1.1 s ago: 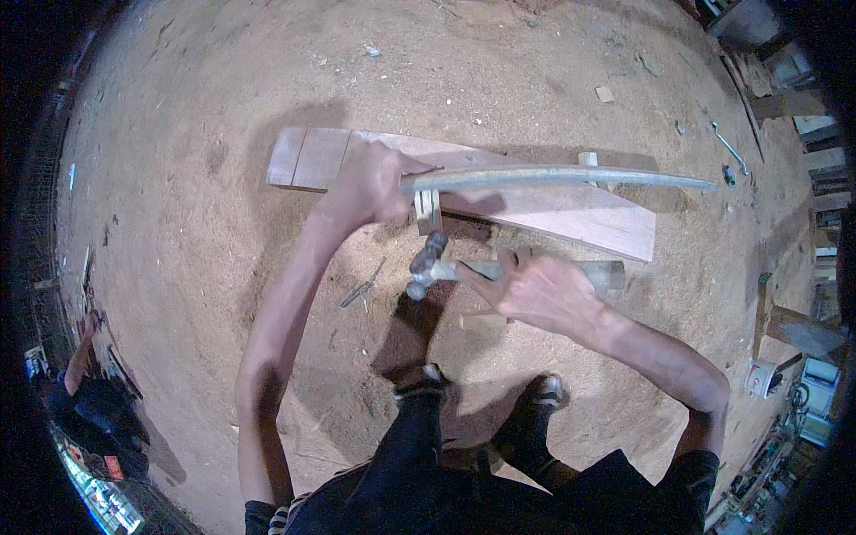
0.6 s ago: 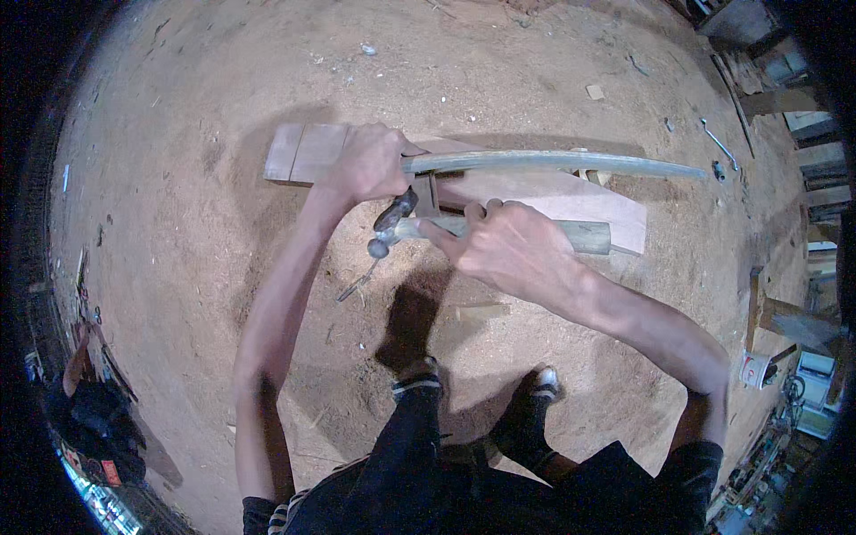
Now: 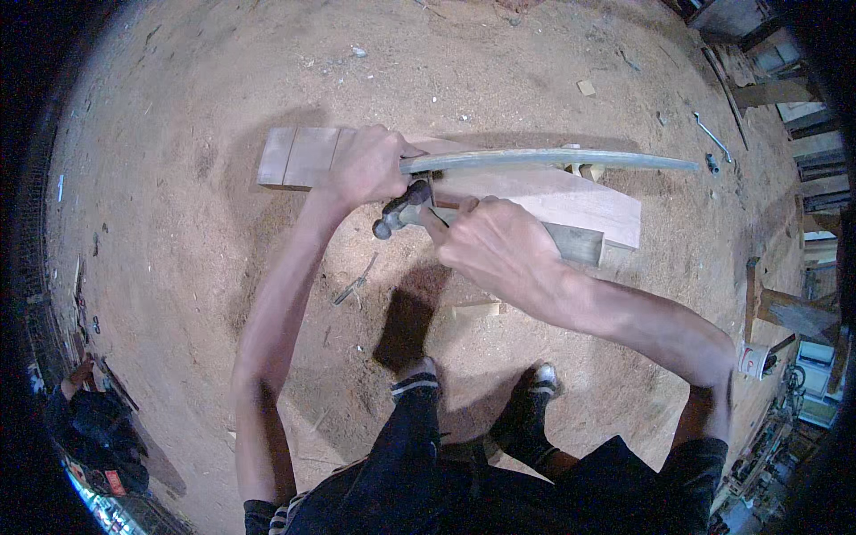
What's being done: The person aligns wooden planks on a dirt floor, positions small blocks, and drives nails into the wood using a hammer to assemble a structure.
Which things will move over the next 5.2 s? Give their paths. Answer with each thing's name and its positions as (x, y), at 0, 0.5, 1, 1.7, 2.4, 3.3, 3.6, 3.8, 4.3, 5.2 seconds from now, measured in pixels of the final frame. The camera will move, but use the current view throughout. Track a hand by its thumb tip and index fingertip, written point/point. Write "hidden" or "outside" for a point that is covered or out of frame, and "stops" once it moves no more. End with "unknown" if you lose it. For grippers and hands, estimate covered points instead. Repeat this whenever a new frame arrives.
ball-peen hammer with wooden handle: (461, 225) (496, 215) (512, 270) (517, 243) (505, 277) (502, 266) (523, 305) stops
grey-green weathered wooden plank: (538, 158) (551, 154) (524, 150) (537, 154) (491, 135) (510, 124) (510, 119) (507, 120) (515, 132) (521, 169)
small pale wooden block: (423, 187) (434, 186) (406, 195) (416, 196) (427, 198) (392, 177) (394, 158) (394, 160) (408, 183) hidden
left hand: (399, 176)/(430, 155) (414, 169)/(438, 153) (404, 178)/(410, 152) (407, 181)/(409, 155) (387, 171)/(377, 151) (371, 158)/(375, 148) (397, 155)/(385, 137) (393, 155)/(384, 142) (388, 177)/(403, 142) (415, 235)/(396, 164)
right hand: (485, 247)/(449, 223) (500, 252)/(460, 221) (490, 282)/(481, 264) (471, 253)/(458, 250) (480, 297)/(475, 289) (478, 255)/(485, 230) (413, 167)/(400, 167) (412, 158)/(400, 175) (416, 175)/(412, 184) (470, 200)/(462, 201)

